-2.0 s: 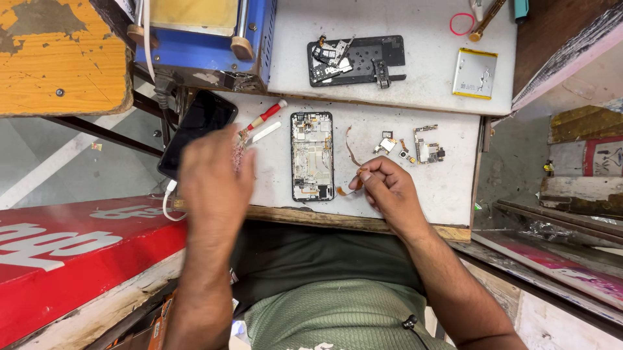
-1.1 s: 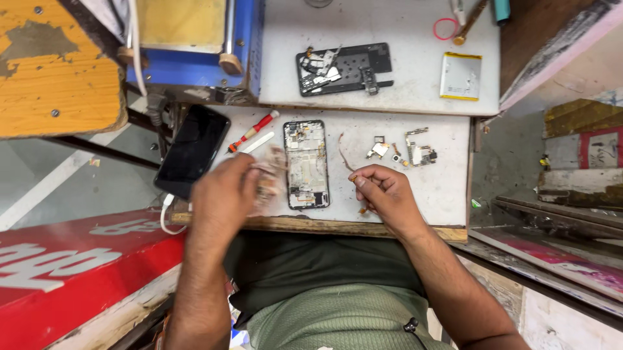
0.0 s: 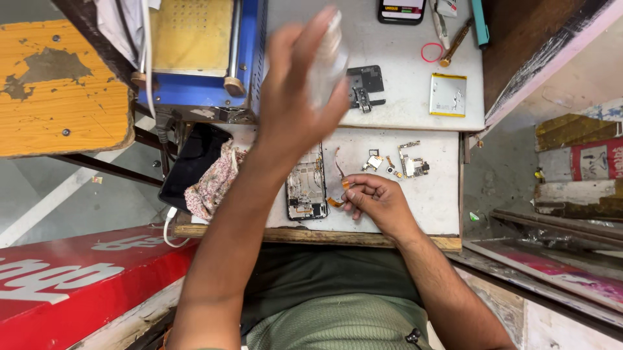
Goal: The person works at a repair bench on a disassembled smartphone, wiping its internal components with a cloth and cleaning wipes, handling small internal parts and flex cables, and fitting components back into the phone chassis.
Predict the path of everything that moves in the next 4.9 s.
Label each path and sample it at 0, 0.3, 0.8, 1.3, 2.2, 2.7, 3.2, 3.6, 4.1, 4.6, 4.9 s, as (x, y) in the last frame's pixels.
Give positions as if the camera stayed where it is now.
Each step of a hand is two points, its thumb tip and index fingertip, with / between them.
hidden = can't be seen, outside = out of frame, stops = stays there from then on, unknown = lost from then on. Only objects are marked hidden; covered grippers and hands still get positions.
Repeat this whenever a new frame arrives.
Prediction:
clear spray bottle: (327, 60) (316, 218) (334, 219) (334, 219) (283, 36) stops
white toothbrush: (440, 25) (440, 25) (440, 25) (440, 25) (440, 25) (440, 25) (464, 13) (352, 118) (309, 201) (317, 195) (320, 195)
wide orange flex cable: (340, 195) (348, 203) (349, 210) (347, 210) (350, 194) (356, 201) (357, 201) (349, 202) (339, 206) (342, 205) (344, 200)
left hand: (337, 81)/(317, 25) (329, 232)/(324, 180) (339, 231)/(339, 188) (338, 229)/(337, 190) (328, 61)/(315, 21) (468, 44)/(484, 15) (452, 27)/(436, 6) (309, 154)/(313, 128) (287, 224)/(288, 207) (298, 220)/(298, 202) (302, 221)/(302, 202)
right hand: (351, 191)/(344, 181) (352, 199)/(347, 192) (350, 204)/(345, 199) (348, 203)/(343, 199) (355, 198)/(353, 202) (366, 197)/(361, 193) (364, 192)/(362, 193) (354, 194)/(346, 192) (340, 190)/(332, 189) (345, 187)/(338, 188) (351, 184)/(344, 185)

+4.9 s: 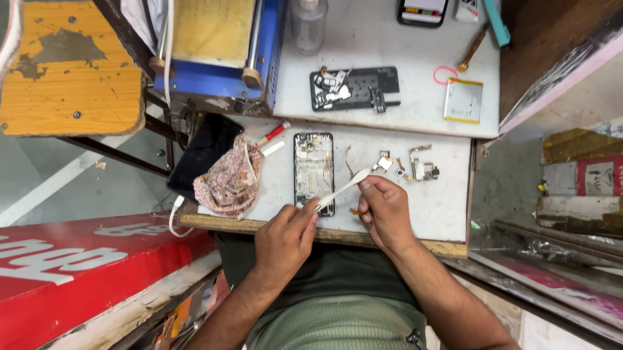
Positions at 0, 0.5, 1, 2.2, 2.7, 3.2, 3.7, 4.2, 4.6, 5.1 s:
white toothbrush: (339, 192) (338, 195) (320, 187) (337, 191) (348, 193) (350, 191) (349, 191) (330, 173) (395, 50) (404, 56)
left hand: (315, 218)/(316, 199) (316, 221)/(317, 201) (301, 213)/(300, 195) (344, 206)/(343, 202) (333, 216)/(330, 201) (333, 212)/(330, 197) (334, 212)/(330, 196) (318, 196)/(313, 174) (400, 72)/(390, 35) (357, 170)/(360, 158)
right hand: (366, 183)/(359, 184) (367, 184)/(360, 187) (371, 186)/(360, 182) (345, 214)/(350, 197) (376, 183)/(363, 184) (376, 182)/(362, 181) (374, 184)/(361, 180) (374, 185)/(361, 181) (370, 201)/(364, 198) (354, 211)/(350, 211)

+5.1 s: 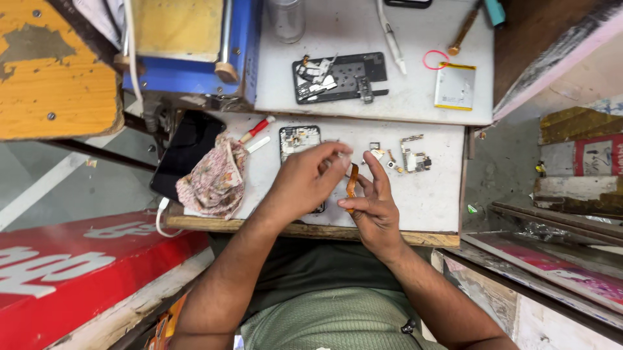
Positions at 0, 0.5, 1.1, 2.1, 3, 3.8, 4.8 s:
wide orange flex cable: (351, 185) (306, 190) (313, 185) (317, 184) (315, 179) (311, 166) (313, 173)
left hand: (346, 165)/(349, 152) (300, 180)/(300, 172) (303, 181)/(307, 170) (314, 169)/(311, 164) (312, 165)/(307, 161) (310, 163)/(306, 146) (314, 156)/(298, 153)
right hand: (346, 206)/(341, 207) (429, 188)/(427, 182) (414, 251)/(416, 238) (344, 204)/(331, 190) (339, 202)/(321, 188) (336, 206)/(324, 194) (335, 203)/(318, 193)

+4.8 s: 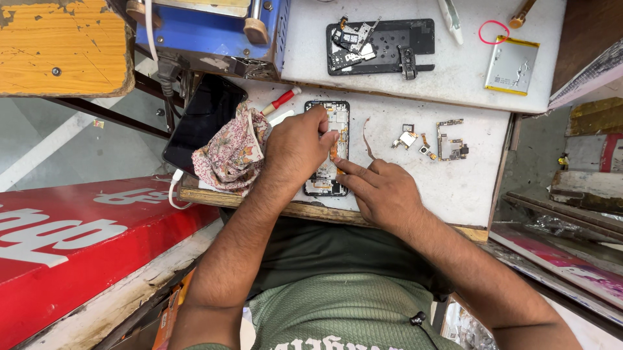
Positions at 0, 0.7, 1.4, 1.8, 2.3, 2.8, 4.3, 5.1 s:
wide orange flex cable: (336, 156) (337, 159) (333, 181) (331, 193) (337, 201) (331, 196) (334, 159) (336, 158)
left hand: (338, 137)/(321, 133) (336, 153)/(332, 126) (323, 189)/(326, 187) (332, 200)/(332, 199) (334, 204)/(334, 206) (326, 189)/(334, 183) (333, 142)/(328, 135) (337, 138)/(328, 136)
right hand: (357, 189)/(341, 178) (362, 185)/(345, 179) (360, 180)/(352, 171) (339, 194)/(338, 188) (339, 191)/(341, 190) (448, 172)/(446, 183) (356, 193)/(338, 183) (350, 197)/(337, 183)

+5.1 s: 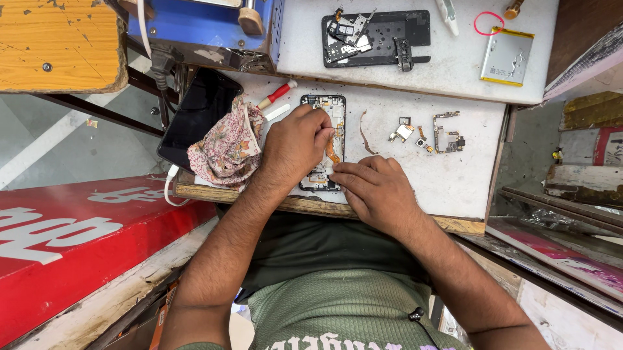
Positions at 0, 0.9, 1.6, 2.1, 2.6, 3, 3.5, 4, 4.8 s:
left hand: (332, 133)/(324, 131) (332, 130)/(325, 127) (332, 134)/(326, 128) (325, 165)/(328, 139) (319, 180)/(334, 154) (323, 190)/(335, 170) (335, 183)/(336, 168) (323, 150)/(325, 137) (330, 128)/(324, 121)
right hand: (346, 191)/(333, 177) (332, 197)/(323, 180) (329, 195)/(324, 177) (366, 168)/(350, 142) (359, 166)/(335, 137) (361, 168)/(336, 134) (357, 165)/(333, 138) (343, 172)/(330, 149) (336, 173)/(331, 152)

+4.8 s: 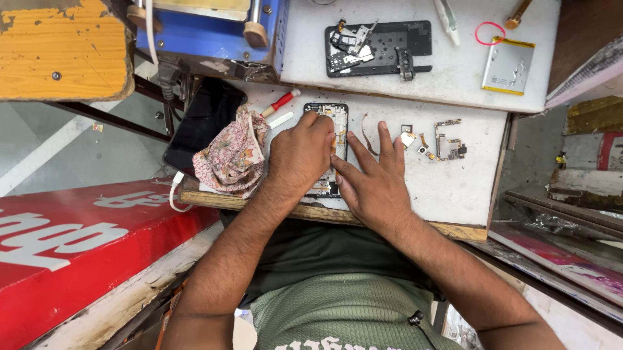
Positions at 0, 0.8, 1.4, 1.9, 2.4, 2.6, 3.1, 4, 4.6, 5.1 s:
pink floral cloth: (231, 156) (231, 156) (231, 156) (231, 156) (225, 150) (254, 147) (223, 165) stops
white toothbrush: (447, 19) (447, 19) (447, 19) (447, 19) (447, 19) (447, 19) (447, 19) outside hidden hidden
thin curved orange flex cable: (365, 134) (365, 134) (365, 134) (370, 167) (386, 159) (382, 177) (412, 177) (418, 191) (413, 186) (414, 184)
left hand: (332, 136)/(327, 129) (334, 144)/(330, 126) (318, 182)/(317, 175) (279, 153)/(278, 146) (259, 127)/(253, 112) (252, 132)/(246, 120) (297, 115)/(294, 103) outside outside unknown
right hand: (339, 180)/(333, 160) (416, 164)/(405, 162) (397, 170)/(400, 155) (386, 170)/(384, 176) (392, 175)/(395, 177) (393, 174)/(393, 174) (418, 165)/(428, 172) (408, 166)/(416, 164) (398, 170)/(403, 167) (398, 169)/(404, 167)

